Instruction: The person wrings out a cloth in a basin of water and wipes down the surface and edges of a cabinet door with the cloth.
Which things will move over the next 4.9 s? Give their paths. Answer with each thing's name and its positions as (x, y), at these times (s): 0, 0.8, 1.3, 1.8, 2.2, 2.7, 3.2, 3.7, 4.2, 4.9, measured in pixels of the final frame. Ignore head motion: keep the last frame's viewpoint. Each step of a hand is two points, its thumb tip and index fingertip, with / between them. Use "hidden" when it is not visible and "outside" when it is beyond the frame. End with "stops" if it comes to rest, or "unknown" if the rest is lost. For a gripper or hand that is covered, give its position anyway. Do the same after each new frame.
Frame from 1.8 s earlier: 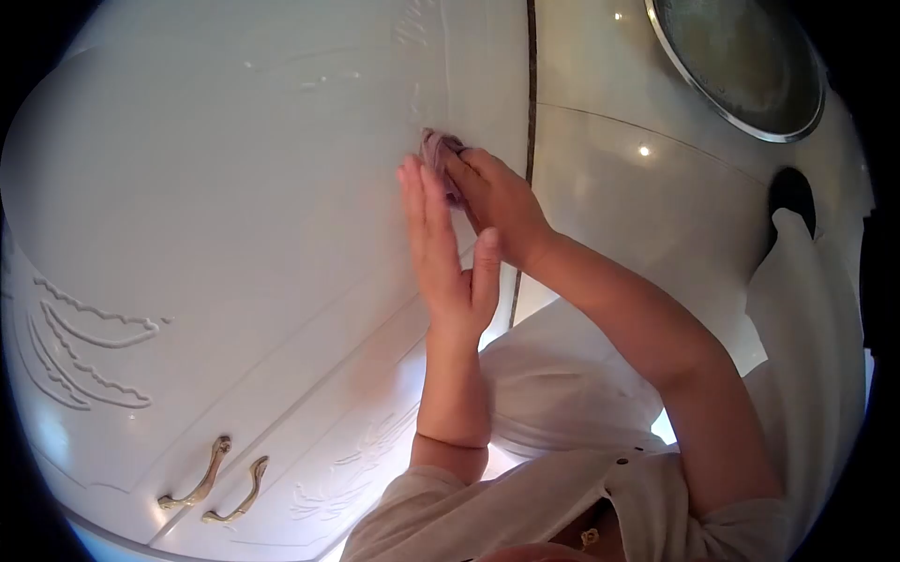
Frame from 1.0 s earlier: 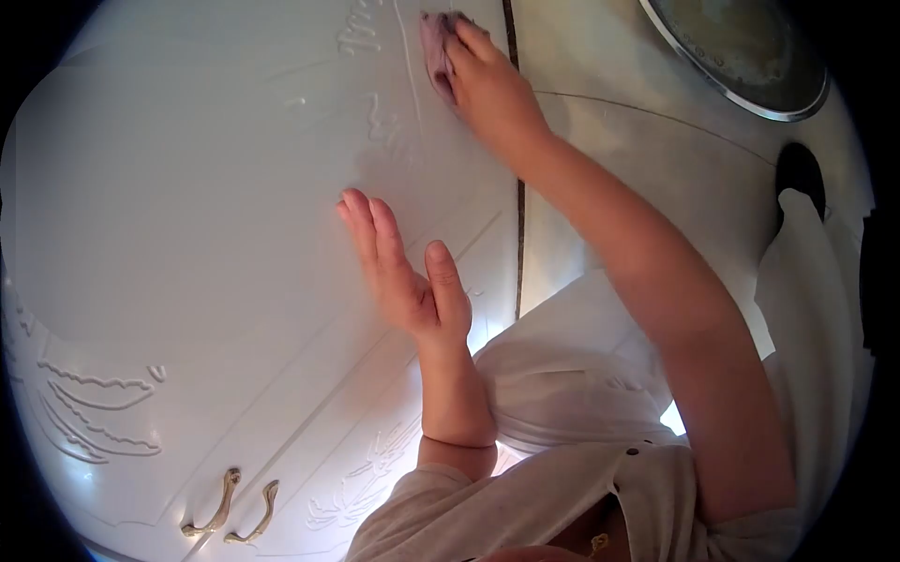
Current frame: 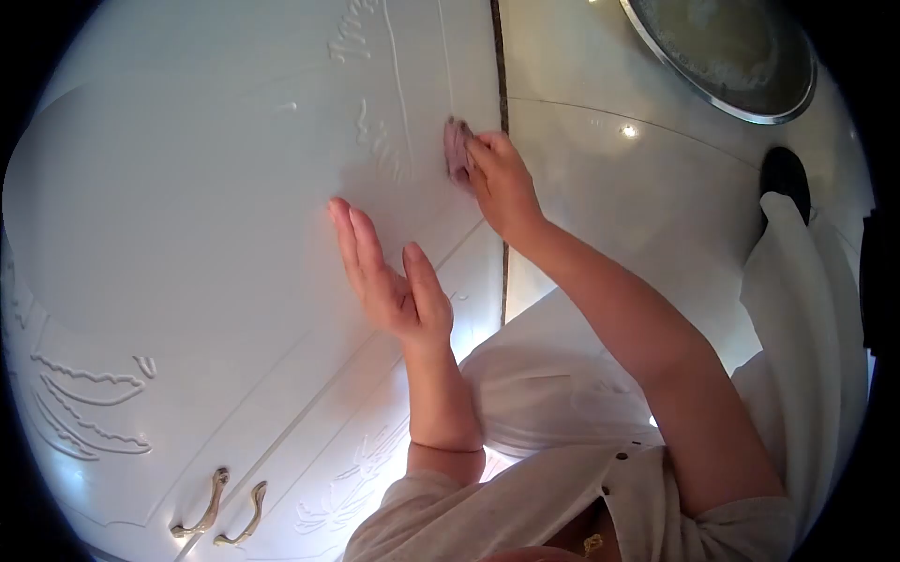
pink-purple cloth: (458, 152) (457, 88) (479, 112) outside (464, 54) (468, 97) (449, 220) (415, 204) (468, 202) (481, 98)
left hand: (403, 242)/(350, 206) (411, 250)/(415, 220) (416, 244)/(434, 202) (421, 235)/(434, 200) (423, 239)/(433, 211) (416, 261)/(426, 227) (504, 310)/(533, 300) (407, 359)/(420, 328) (403, 264)/(396, 222) (441, 251)/(465, 227)
right hand: (473, 165)/(461, 139) (475, 106)/(464, 85) (483, 140)/(479, 110) outside (453, 89)/(456, 51) (463, 134)/(462, 96) (458, 229)/(440, 208) (413, 250)/(400, 224) (454, 229)/(468, 188) (468, 128)/(475, 90)

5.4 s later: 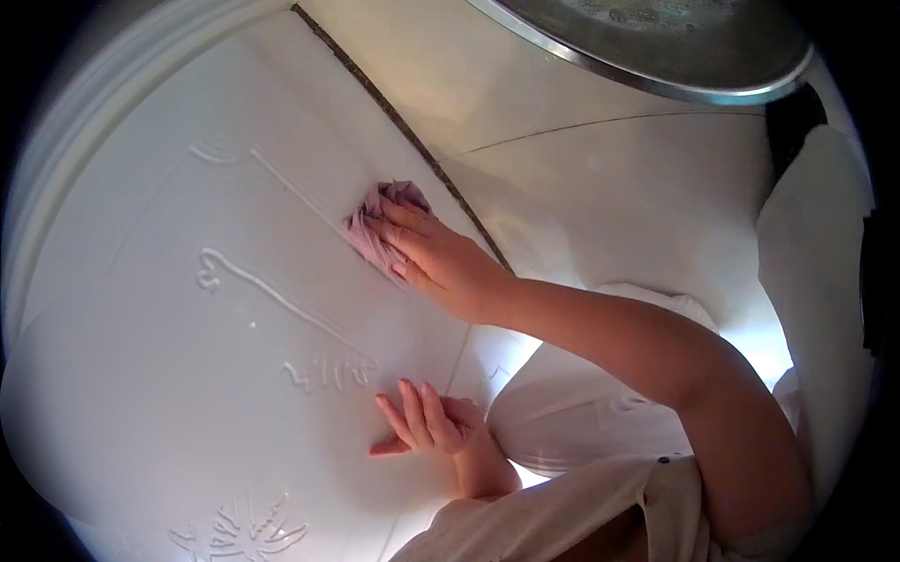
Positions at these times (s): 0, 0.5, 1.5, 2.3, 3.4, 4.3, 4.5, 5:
pink-purple cloth: (382, 222) (418, 177) (353, 18) (285, 29) (387, 137) (408, 178) (444, 226) (430, 180)
left hand: (429, 410)/(423, 387) (436, 406)/(430, 386) (448, 400)/(434, 384) (449, 391)/(447, 373) (446, 392)/(443, 367) (429, 395)/(428, 368) (425, 401)/(425, 372) (490, 335)/(456, 287)
right hand: (406, 268)/(376, 224) (430, 190)/(414, 161) (357, 17)/(349, 6) (277, 43)/(275, 28) (401, 170)/(379, 132) (427, 211)/(391, 177) (452, 248)/(432, 212) (447, 217)/(422, 177)

